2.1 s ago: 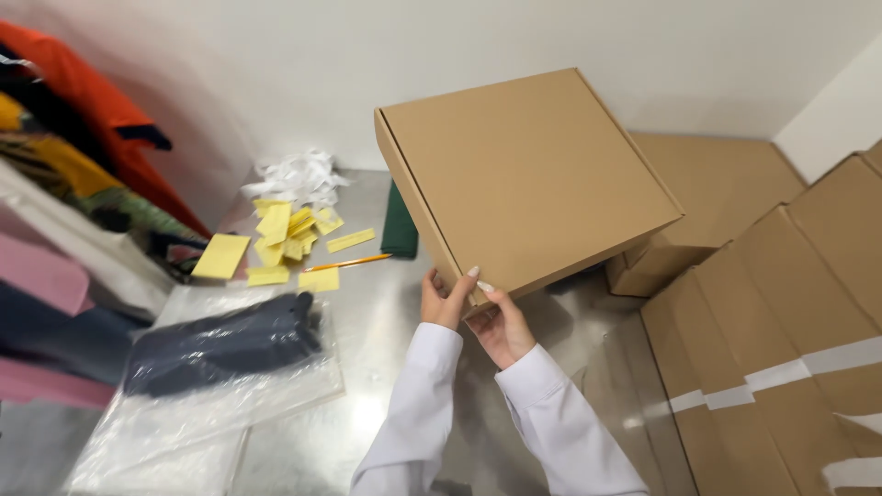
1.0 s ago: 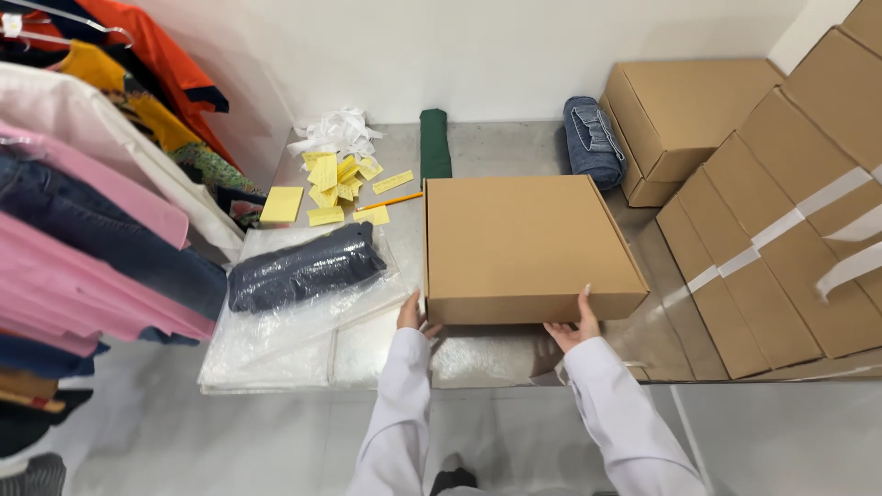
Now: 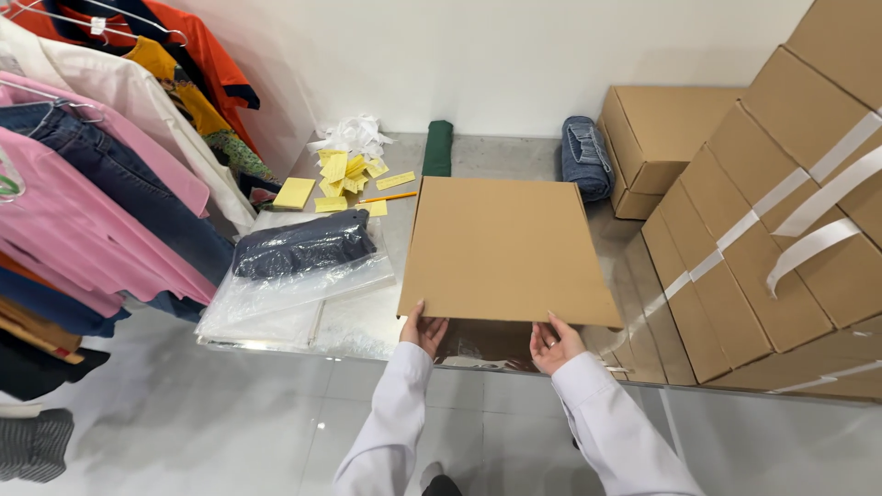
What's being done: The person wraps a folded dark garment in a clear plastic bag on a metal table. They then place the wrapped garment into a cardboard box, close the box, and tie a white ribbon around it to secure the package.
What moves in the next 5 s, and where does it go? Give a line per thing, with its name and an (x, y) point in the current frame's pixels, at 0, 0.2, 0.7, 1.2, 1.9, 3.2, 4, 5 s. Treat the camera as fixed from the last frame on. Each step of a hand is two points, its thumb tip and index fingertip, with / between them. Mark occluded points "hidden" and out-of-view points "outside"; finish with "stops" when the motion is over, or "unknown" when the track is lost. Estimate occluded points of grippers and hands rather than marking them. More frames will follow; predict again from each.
brown cardboard box with hinged lid: (507, 252) (507, 248) (505, 224) (492, 195) stops
dark folded garment in clear plastic bag: (305, 248) (305, 248) (305, 248) (305, 248) (305, 248) (305, 248) (300, 253) (454, 211)
left hand: (423, 298)/(428, 305) (424, 264)/(425, 271) (378, 137)/(410, 162) (408, 87)/(416, 97) (413, 83)/(419, 92) (246, 291)/(249, 305) (240, 261)/(247, 284) (402, 198)/(396, 205)
right hand: (548, 312)/(545, 319) (559, 278)/(556, 286) (576, 138)/(569, 146) (593, 61)/(579, 69) (589, 54)/(577, 53) (397, 260)/(400, 265) (312, 213)/(357, 241) (516, 204)/(526, 220)

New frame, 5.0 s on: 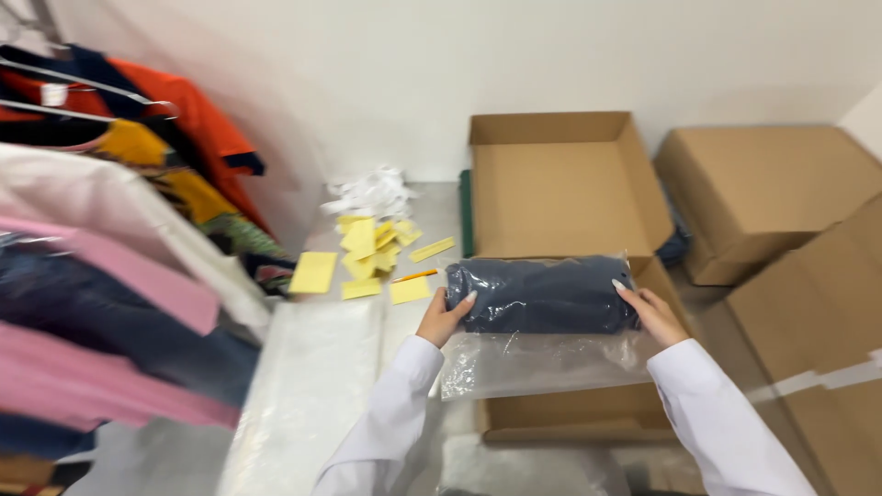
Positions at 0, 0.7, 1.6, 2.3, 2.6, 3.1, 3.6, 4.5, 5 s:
brown cardboard box with hinged lid: (565, 276) (565, 276) (578, 264) (608, 322) (635, 339) (640, 386) (593, 370) (593, 383) (590, 377)
dark folded garment in clear plastic bag: (542, 299) (561, 300) (559, 306) (559, 306) (559, 306) hidden hidden hidden hidden
left hand: (483, 293)/(469, 296) (508, 297)/(492, 295) (478, 214)/(469, 218) (486, 265)/(477, 253) (519, 285)/(474, 240) (526, 425)/(515, 372) (501, 449)/(505, 445) (509, 457)/(506, 432) (516, 462)/(516, 439)
right hand: (616, 287)/(621, 300) (621, 290)/(631, 292) (664, 284)/(671, 268) (754, 272)/(786, 241) (799, 304)/(854, 270) (802, 422)/(817, 390) (729, 463)/(721, 448) (721, 464)/(723, 418) (709, 471)/(713, 422)

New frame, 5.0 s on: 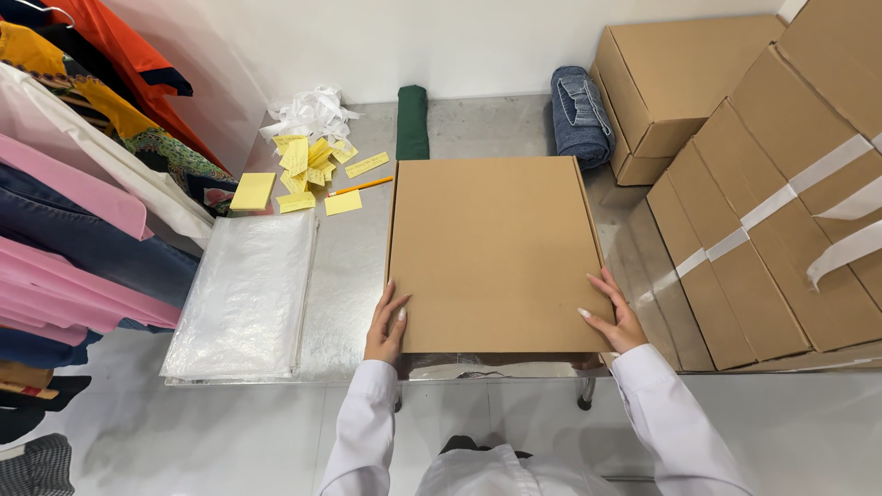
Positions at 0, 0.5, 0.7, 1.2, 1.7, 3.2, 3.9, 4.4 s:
brown cardboard box with hinged lid: (493, 254) (494, 252) (494, 241) (508, 240) stops
left hand: (406, 312)/(408, 296) (394, 310)/(395, 303) (404, 324)/(406, 317) (382, 320)/(385, 314) (290, 318)/(295, 310) (248, 261)/(246, 255) (252, 232)/(248, 229) (255, 230)/(251, 224)
right hand: (579, 317)/(589, 277) (580, 314)/(582, 288) (572, 319)/(584, 283) (498, 307)/(493, 292) (354, 300)/(343, 287) (329, 250)/(332, 245) (326, 149)/(322, 139) (298, 104)/(288, 89)

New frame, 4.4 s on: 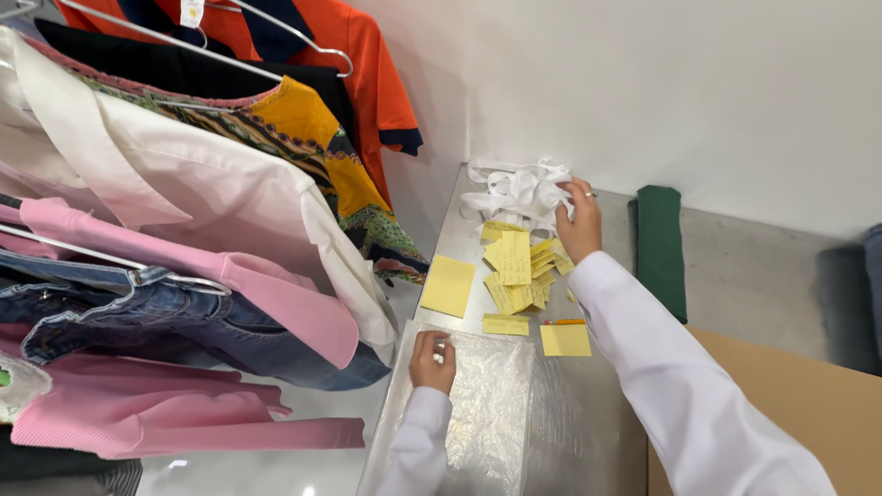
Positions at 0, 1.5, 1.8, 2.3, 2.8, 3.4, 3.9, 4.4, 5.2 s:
brown cardboard box with hinged lid: (779, 424) (779, 424) (779, 424) (760, 463) (751, 457) (819, 478) (828, 477) (755, 447) (769, 467)
white ribbon: (554, 186) (742, 474) outside outside (638, 469) (730, 445) (697, 440) (611, 454) (611, 462)
left hand: (448, 343)/(447, 338) (628, 404)/(631, 427) (679, 465)/(681, 495) outside outside (667, 480)/(663, 480) (652, 479)/(652, 485) (584, 481)/(602, 495) (598, 493)/(591, 482)
right hand: (561, 207)/(556, 185) outside/(866, 473) outside outside outside outside outside outside outside

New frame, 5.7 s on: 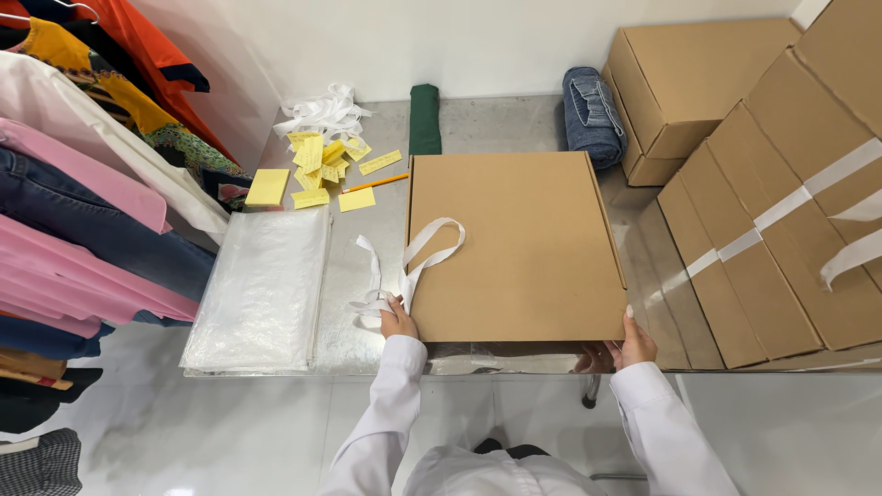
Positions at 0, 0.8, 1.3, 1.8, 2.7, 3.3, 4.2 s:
brown cardboard box with hinged lid: (513, 247) (511, 241) (504, 223) stops
white ribbon: (402, 274) (404, 271) (422, 263) (488, 328) (512, 325) (561, 439) (551, 383)
left hand: (389, 295)/(400, 297) (392, 285)/(393, 289) (441, 290)/(428, 281) (490, 300)/(502, 301) (439, 326)/(420, 332) (544, 427)/(536, 437) (425, 383)/(422, 367)
right hand: (627, 306)/(624, 314) (595, 302)/(648, 281) (538, 304)/(559, 272) (520, 296)/(515, 299) (601, 291)/(598, 291) (592, 436)/(588, 435) (699, 400)/(694, 399)

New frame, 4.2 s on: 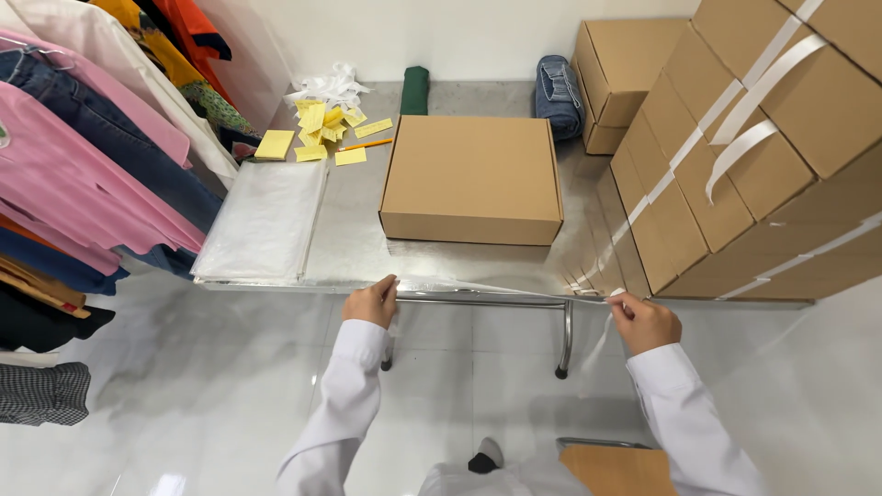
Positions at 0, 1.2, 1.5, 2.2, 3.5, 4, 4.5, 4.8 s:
white ribbon: (499, 291) (483, 256) (480, 264) (478, 253) (580, 189) (418, 138) (479, 155) (483, 155)
left hand: (395, 288)/(394, 278) (365, 257)/(363, 255) (365, 252)/(361, 258) (375, 235)/(373, 239) (381, 176)/(372, 180) (435, 134)/(431, 134) (466, 146)/(466, 148) (475, 145)/(474, 145)
right hand: (619, 306)/(614, 304) (592, 240)/(593, 242) (572, 258)/(585, 263) (572, 236)/(583, 240) (585, 180)/(597, 195) (560, 134)/(553, 133) (495, 138)/(487, 133) (513, 124)/(494, 126)

